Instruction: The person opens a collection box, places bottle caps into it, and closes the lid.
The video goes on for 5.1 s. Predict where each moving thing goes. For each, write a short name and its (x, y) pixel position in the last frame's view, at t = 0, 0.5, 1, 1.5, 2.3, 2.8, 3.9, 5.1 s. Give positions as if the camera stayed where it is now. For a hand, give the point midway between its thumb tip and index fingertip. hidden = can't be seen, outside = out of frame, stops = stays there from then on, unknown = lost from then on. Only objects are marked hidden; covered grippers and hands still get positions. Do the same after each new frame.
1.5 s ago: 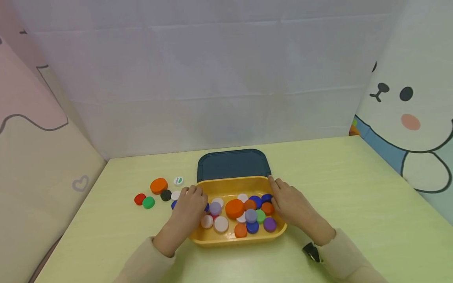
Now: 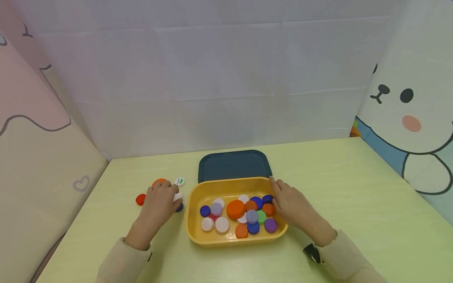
dark blue bottle cap: (180, 208) (178, 206) (178, 206) (180, 194) (206, 208) (208, 211) (205, 216) (205, 216)
left hand: (179, 198) (177, 208) (177, 208) (180, 197) (206, 207) (205, 211) (184, 193) (176, 196)

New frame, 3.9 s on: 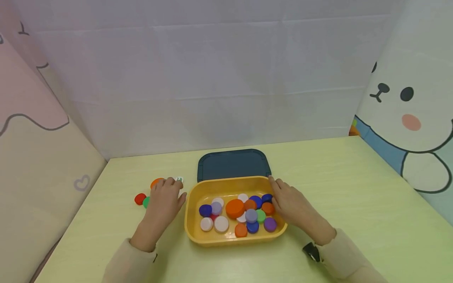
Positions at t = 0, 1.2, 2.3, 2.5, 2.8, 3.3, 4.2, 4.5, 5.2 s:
plain white bottle cap: hidden (177, 195) (215, 191) (221, 195) (223, 198) stops
left hand: (183, 192) (175, 196) (214, 193) (219, 197) (219, 200) (220, 201) (189, 185) (172, 189) (164, 196)

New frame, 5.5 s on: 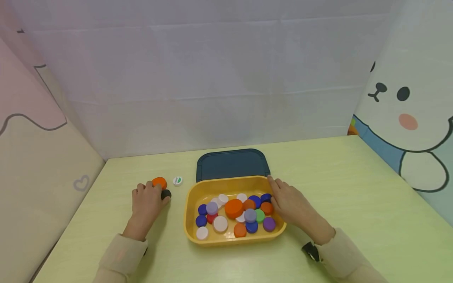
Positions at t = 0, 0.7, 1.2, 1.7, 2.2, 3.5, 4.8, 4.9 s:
black bottle cap: (166, 194) (167, 193) (177, 184) (203, 194) (219, 210) (220, 215) stops
left hand: (163, 197) (164, 196) (175, 188) (201, 196) (218, 213) (209, 197) (176, 179) (176, 180)

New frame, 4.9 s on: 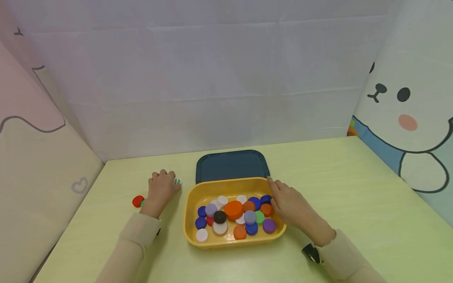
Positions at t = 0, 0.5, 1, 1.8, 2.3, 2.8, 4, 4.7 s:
white bottle cap with green logo: (177, 182) (178, 182) (180, 178) (200, 196) (206, 217) (206, 221) stops
left hand: (176, 182) (175, 183) (178, 180) (198, 199) (205, 219) (204, 223) (187, 202) (150, 202)

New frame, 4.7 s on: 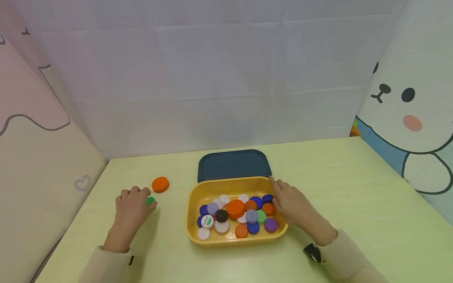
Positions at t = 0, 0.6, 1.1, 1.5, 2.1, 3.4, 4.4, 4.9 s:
green bottle cap: (150, 201) (150, 202) (151, 201) (164, 192) (199, 195) (219, 204) stops
left hand: (152, 200) (148, 203) (150, 202) (162, 196) (198, 197) (219, 205) (185, 186) (166, 180)

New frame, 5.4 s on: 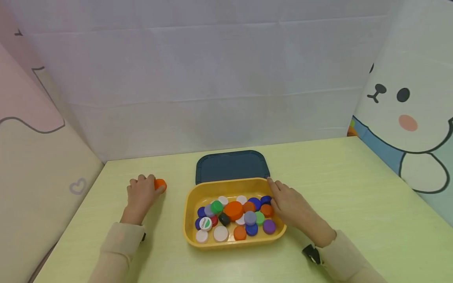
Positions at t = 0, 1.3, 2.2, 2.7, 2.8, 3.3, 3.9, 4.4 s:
large orange bottle cap: (160, 185) (162, 181) (203, 198) (213, 222) stops
left hand: (157, 186) (160, 184) (203, 201) (213, 224) (214, 226) (215, 227) (203, 213) (167, 194)

